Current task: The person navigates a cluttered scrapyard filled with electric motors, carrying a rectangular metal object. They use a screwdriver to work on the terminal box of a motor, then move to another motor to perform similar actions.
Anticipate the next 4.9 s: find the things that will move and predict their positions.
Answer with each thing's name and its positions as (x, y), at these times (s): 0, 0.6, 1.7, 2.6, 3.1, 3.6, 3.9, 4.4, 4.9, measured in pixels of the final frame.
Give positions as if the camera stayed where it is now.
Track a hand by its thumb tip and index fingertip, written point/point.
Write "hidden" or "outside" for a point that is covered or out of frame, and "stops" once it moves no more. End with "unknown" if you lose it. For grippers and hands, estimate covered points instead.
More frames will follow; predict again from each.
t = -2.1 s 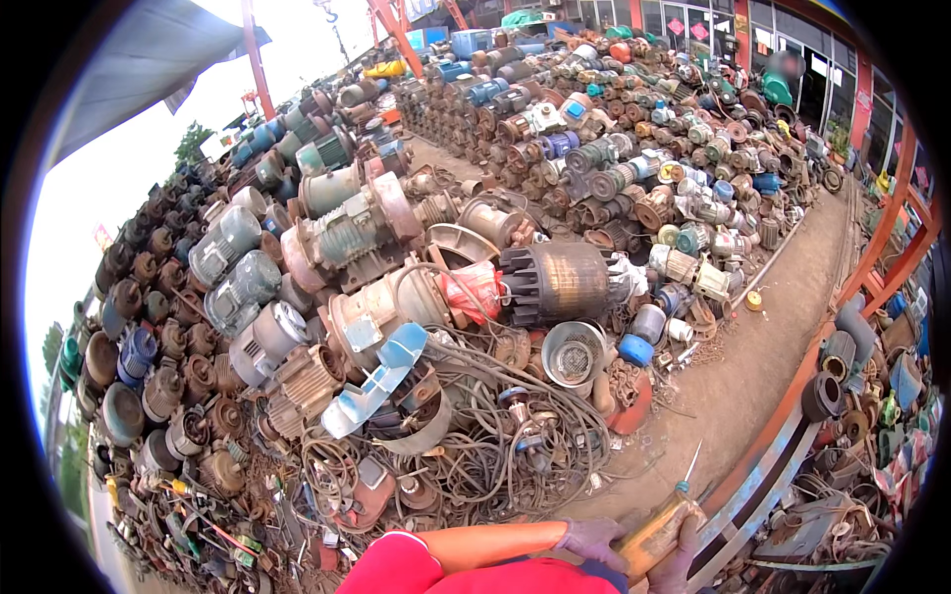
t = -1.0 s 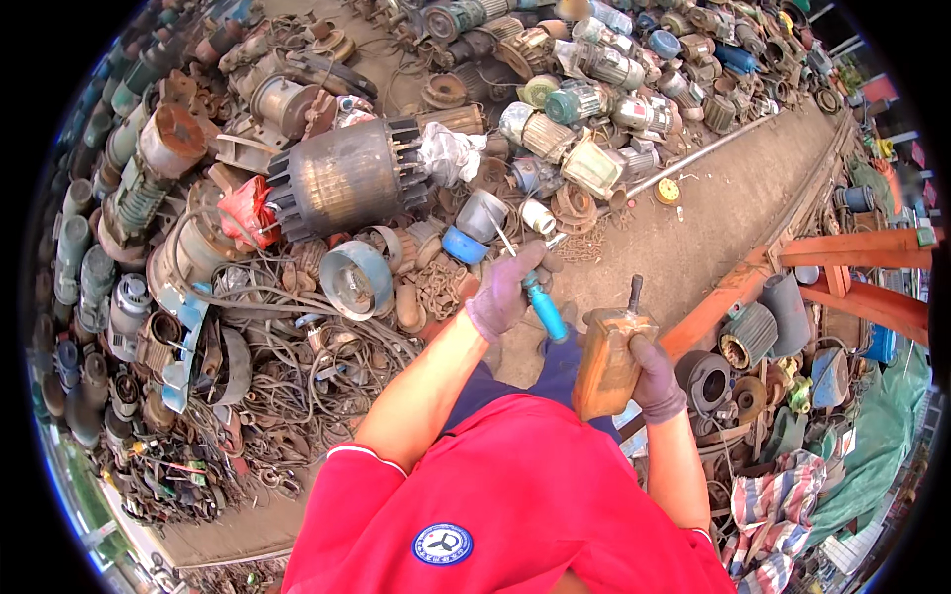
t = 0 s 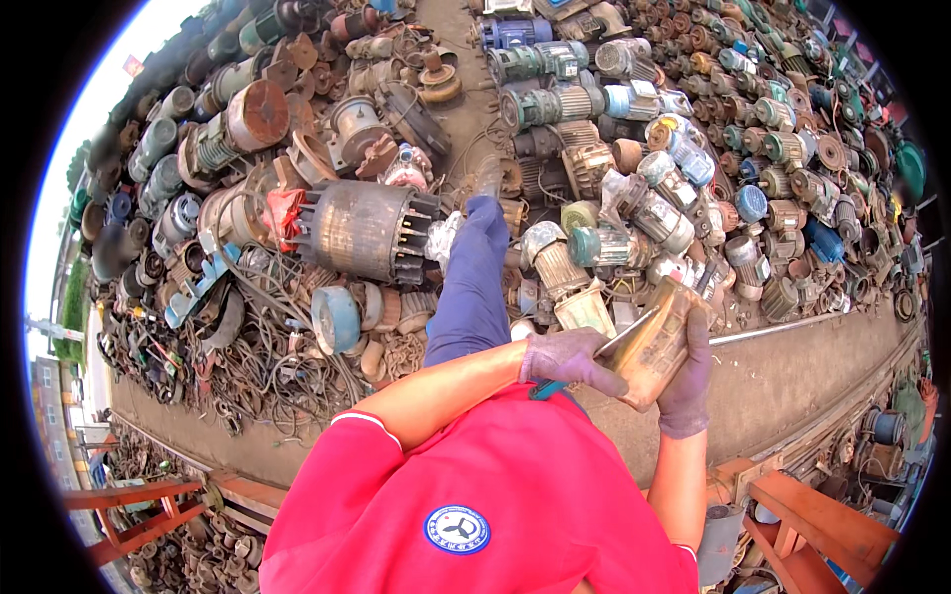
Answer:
yellowish rectangular box with antenna: (655, 343) (403, 84) (358, 37) outside (368, 1) (337, 12) (321, 18) outside outside
teal-handled screwdriver: (562, 380) (398, 111) (364, 43) outside (369, 9) (343, 16) (332, 22) outside outside
left hand: (613, 391)/(608, 375) (406, 95)/(414, 101) (359, 37)/(369, 46) outside (367, 3)/(372, 7) (338, 14)/(345, 16) (324, 20)/(332, 20) outside outside
right hand: (698, 313)/(669, 295) (542, 32)/(553, 33) (534, 57)/(540, 53) (529, 54)/(538, 51) outside (469, 3)/outside outside outside outside

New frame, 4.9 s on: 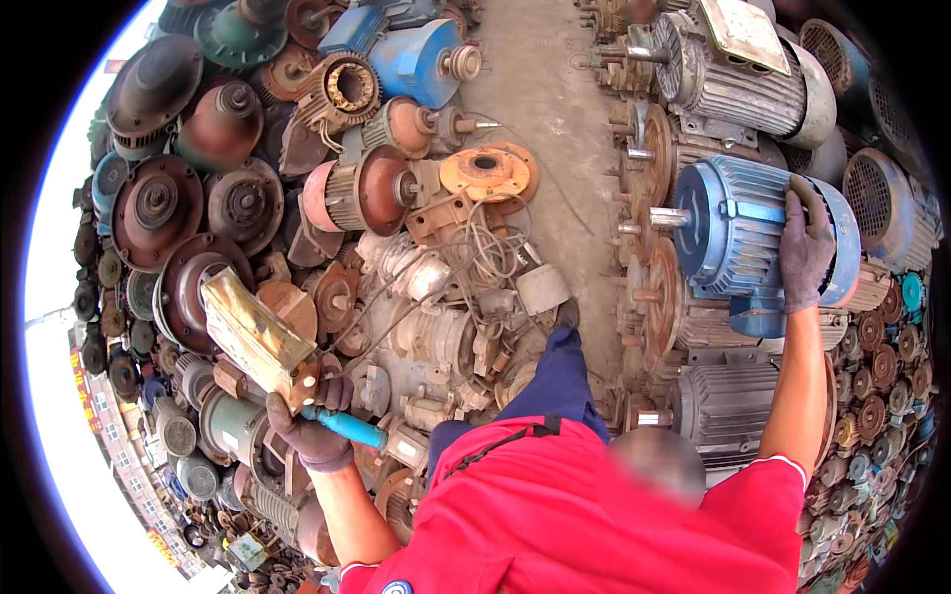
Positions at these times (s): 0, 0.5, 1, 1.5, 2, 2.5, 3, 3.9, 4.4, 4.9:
yellowish rectangular box with antenna: (259, 336) (200, 305) (278, 70) outside outside outside outside outside outside outside
teal-handled screwdriver: (312, 413) (260, 373) (307, 129) outside outside outside outside outside outside outside
left hand: (263, 395)/(310, 373) (209, 357)/(251, 345) (266, 102)/(304, 104) outside outside outside outside outside outside outside
right hand: (793, 194)/(795, 178) (788, 194)/(791, 179) (794, 207)/(800, 190) (823, 258)/(820, 254) unknown

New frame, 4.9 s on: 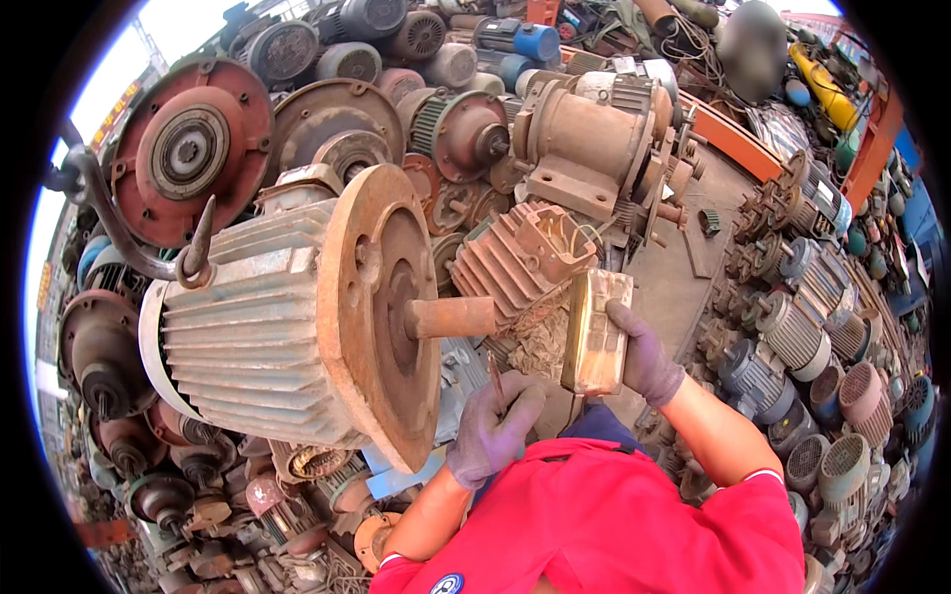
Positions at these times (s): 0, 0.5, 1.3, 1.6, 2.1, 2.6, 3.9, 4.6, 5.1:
yellowish rectangular box with antenna: (599, 331) (637, 269) (745, 257) (763, 310) (769, 373) (785, 322) (752, 160) (776, 168) (758, 156)
teal-handled screwdriver: (501, 404) (573, 332) (665, 225) (673, 220) (763, 246) (729, 203) (700, 88) (694, 89) (712, 78)
left hand: (535, 393)/(547, 391) (575, 293)/(581, 305) (669, 205)/(670, 222) (685, 212)/(684, 228) (775, 244)/(768, 255) (739, 194)/(739, 211) (691, 80)/(696, 91) (686, 81)/(692, 89) (707, 73)/(710, 81)
right hand: (612, 304)/(582, 302) (651, 244)/(619, 246) (755, 249)/(736, 247) (774, 302)/(759, 302) (781, 378)/(772, 371) (799, 324)/(784, 315) (755, 154)/(748, 155) (781, 163)/(774, 163) (760, 153)/(753, 154)

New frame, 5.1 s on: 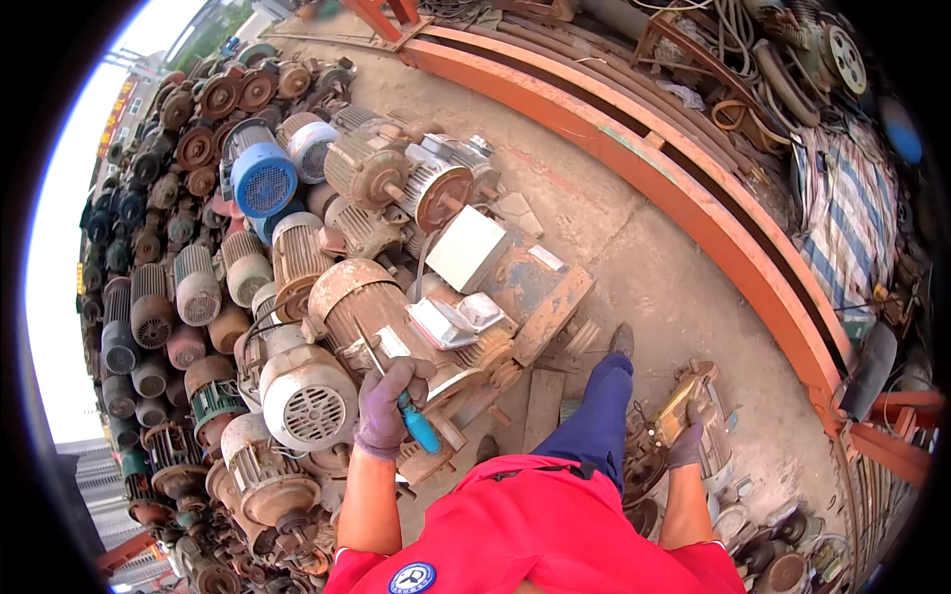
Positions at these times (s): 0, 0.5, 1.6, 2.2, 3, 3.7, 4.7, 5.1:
yellowish rectangular box with antenna: (678, 408) (800, 311) (634, 50) outside (350, 172) (257, 32) (195, 167) (167, 181)
teal-handled screwdriver: (403, 399) (496, 264) (472, 216) (487, 289) (345, 376) (285, 404) (337, 422) (255, 340)
left hand: (404, 362)/(430, 372) (487, 228)/(507, 238) (445, 203)/(464, 197) (449, 298)/(461, 278) (317, 379)/(327, 366) (266, 398)/(275, 393) (329, 440)/(334, 433) (256, 360)/(258, 348)
right hand: (691, 402)/(676, 392) (814, 305)/(794, 304) (637, 44)/(628, 59) outside (333, 168)/(343, 189) (246, 28)/(253, 45) (193, 166)/(207, 167) (166, 178)/(180, 183)

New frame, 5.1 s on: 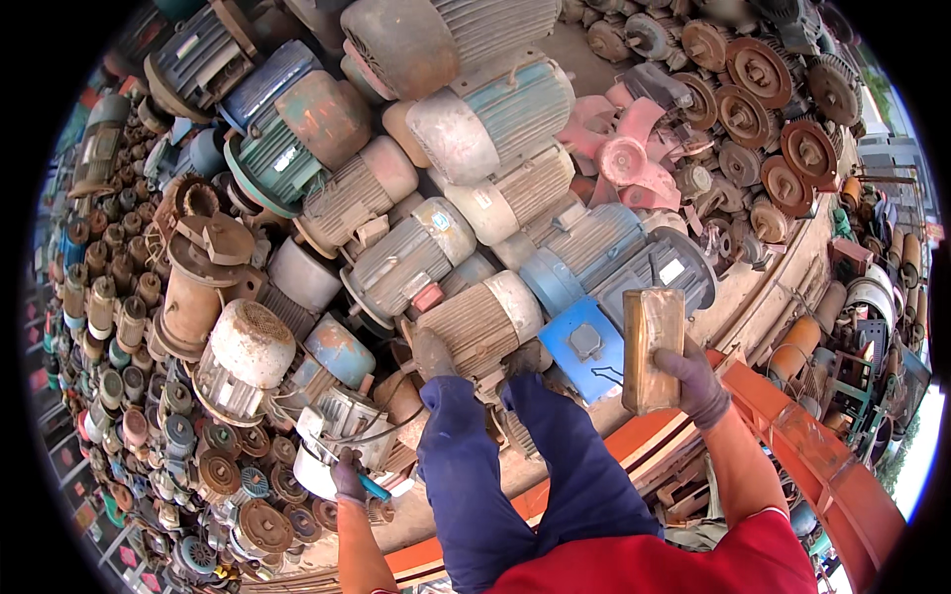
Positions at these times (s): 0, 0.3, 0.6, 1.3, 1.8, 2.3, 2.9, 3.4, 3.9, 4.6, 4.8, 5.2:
yellowish rectangular box with antenna: (654, 350) (621, 353) (627, 328) (668, 362) (666, 322) stops
teal-handled screwdriver: (361, 478) (346, 457) (318, 440) (364, 409) (423, 415) (472, 390) (603, 345) (592, 335) (605, 342) (526, 346) (523, 336) (489, 350)
small metal screws: hidden hidden hidden hidden hidden hidden (484, 358) (469, 369) (462, 368) (460, 378) (466, 369) (466, 372)
left hand: (345, 446)/(356, 456) (333, 422)/(346, 432) (302, 401)/(320, 413) (358, 360)/(375, 388) (423, 367)/(433, 396) (471, 344)/(490, 367) (407, 324)/(502, 304) (455, 361)/(472, 318) (457, 347)/(443, 351) (425, 361)/(467, 349) (413, 346)/(477, 307) (406, 345)/(489, 305)
right hand: (659, 356)/(642, 332) (626, 368)/(613, 339) (634, 358)/(617, 311) (664, 376)/(673, 358) (661, 333)/(678, 325) (601, 380)/(593, 365) (584, 397)/(572, 375) (575, 395)/(565, 368) (556, 390)/(572, 357) (509, 388)/(526, 340) (508, 389)/(526, 332) (477, 407)/(486, 335)

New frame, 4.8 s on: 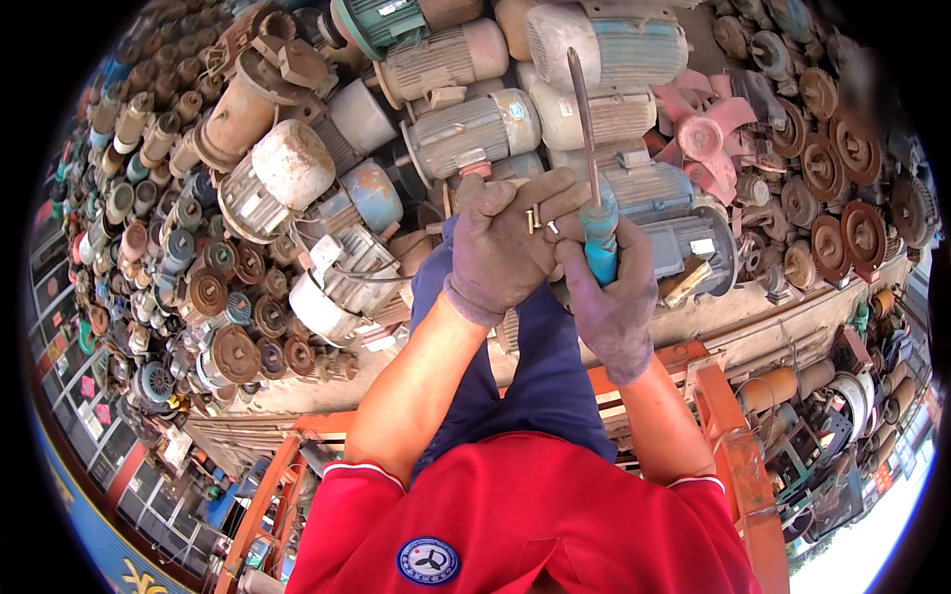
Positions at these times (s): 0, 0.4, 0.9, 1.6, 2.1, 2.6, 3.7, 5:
teal-handled screwdriver: (597, 212) (564, 213) (600, 203) (651, 235) (658, 269) (650, 286) (525, 130) (483, 126)
small metal screws: (538, 221) (538, 223) (553, 235) hidden hidden hidden hidden hidden
left hand: (503, 184)/(565, 176) (499, 180)/(576, 179) (524, 200)/(577, 190) (614, 281)/(621, 266) (598, 273)/(603, 278) (616, 304)/(623, 303) (458, 93)/(458, 98) (435, 106)/(449, 93)
right hand: (567, 250)/(601, 211) (535, 255)/(566, 201) (565, 248)/(588, 217) (629, 270)/(620, 249) (623, 290)/(630, 271) (619, 307)/(617, 288) (500, 133)/(510, 133) (468, 131)/(478, 136)

